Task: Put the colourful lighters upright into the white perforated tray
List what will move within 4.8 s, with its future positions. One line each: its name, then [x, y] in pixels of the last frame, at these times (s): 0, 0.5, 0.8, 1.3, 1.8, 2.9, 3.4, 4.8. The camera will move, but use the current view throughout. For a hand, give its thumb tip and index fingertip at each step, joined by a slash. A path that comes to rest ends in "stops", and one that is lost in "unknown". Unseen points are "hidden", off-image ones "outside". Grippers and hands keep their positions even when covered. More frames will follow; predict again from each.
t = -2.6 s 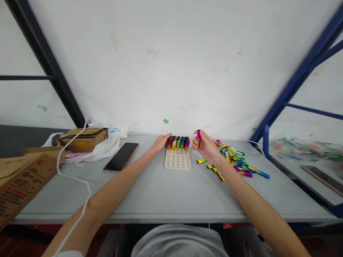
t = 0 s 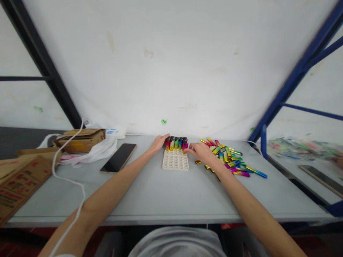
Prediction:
green and gold lighter: [198, 162] [199, 158] [199, 147] [200, 147] [195, 150] [180, 146] [175, 146] [176, 146]
right hand: [185, 149]/[190, 151] [201, 161]/[201, 159] [198, 148]/[199, 149] [199, 137]/[197, 145] [187, 146]/[193, 156] [179, 142]/[179, 141] [176, 144]/[176, 143] [201, 143]/[200, 148]

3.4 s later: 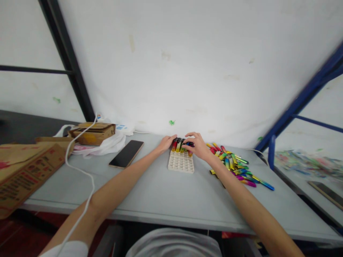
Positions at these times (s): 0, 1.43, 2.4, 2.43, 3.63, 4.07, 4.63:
red and gold lighter: hidden [208, 147] [201, 151] [201, 151] [179, 148] [175, 148] [174, 147]
right hand: [183, 146]/[183, 144] [208, 147]/[206, 152] [195, 148]/[198, 156] [195, 148]/[199, 157] [178, 149]/[177, 149] [172, 149]/[173, 152] [193, 138]/[194, 142]

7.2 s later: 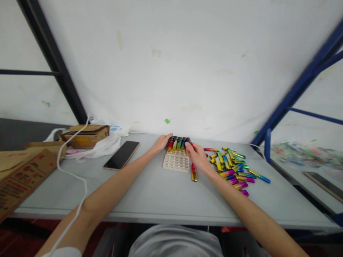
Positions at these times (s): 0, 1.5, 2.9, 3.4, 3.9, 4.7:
magenta and gold lighter: hidden hidden [191, 145] [194, 148] [198, 151] [192, 151]

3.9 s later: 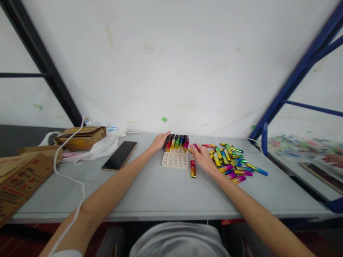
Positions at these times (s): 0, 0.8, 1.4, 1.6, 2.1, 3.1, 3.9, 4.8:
magenta and gold lighter: [196, 148] [190, 148] [185, 147] stops
red and gold lighter: [193, 168] [193, 168] [193, 168] [193, 168] [193, 168] [194, 156] [182, 161] [190, 154]
right hand: [190, 145]/[193, 154] [188, 149]/[189, 152] [188, 152]/[192, 153] [185, 149]/[191, 152] [188, 152]/[197, 159] [193, 154]/[193, 155] [179, 163]/[179, 164] [189, 141]/[190, 157]

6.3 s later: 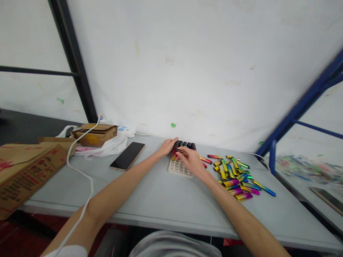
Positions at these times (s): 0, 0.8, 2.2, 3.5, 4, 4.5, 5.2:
red and gold lighter: [206, 160] [206, 160] [204, 150] [180, 156] [174, 158] stops
right hand: [177, 154]/[175, 151] [199, 142]/[199, 144] [205, 144]/[201, 149] [178, 155]/[179, 158] [174, 158]/[178, 160] [202, 154]/[204, 156] [198, 167]/[200, 162]

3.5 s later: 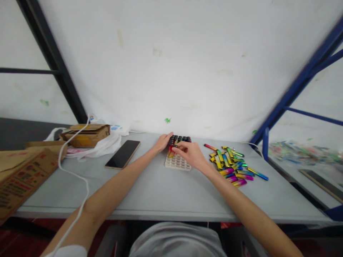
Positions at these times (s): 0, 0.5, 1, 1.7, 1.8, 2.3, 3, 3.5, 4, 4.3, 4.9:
red and gold lighter: [198, 156] [198, 156] [198, 156] [194, 154] [195, 152] [203, 143] [201, 146] [191, 153] [189, 154] [183, 155] [176, 155]
right hand: [173, 149]/[175, 152] [170, 152]/[174, 154] [198, 146]/[199, 149] [194, 159]/[196, 155] [197, 158]/[196, 154] [205, 143]/[205, 146] [202, 136]/[199, 142] [187, 143]/[189, 159] [185, 144]/[184, 158] [178, 154]/[178, 155] [171, 155]/[174, 154]

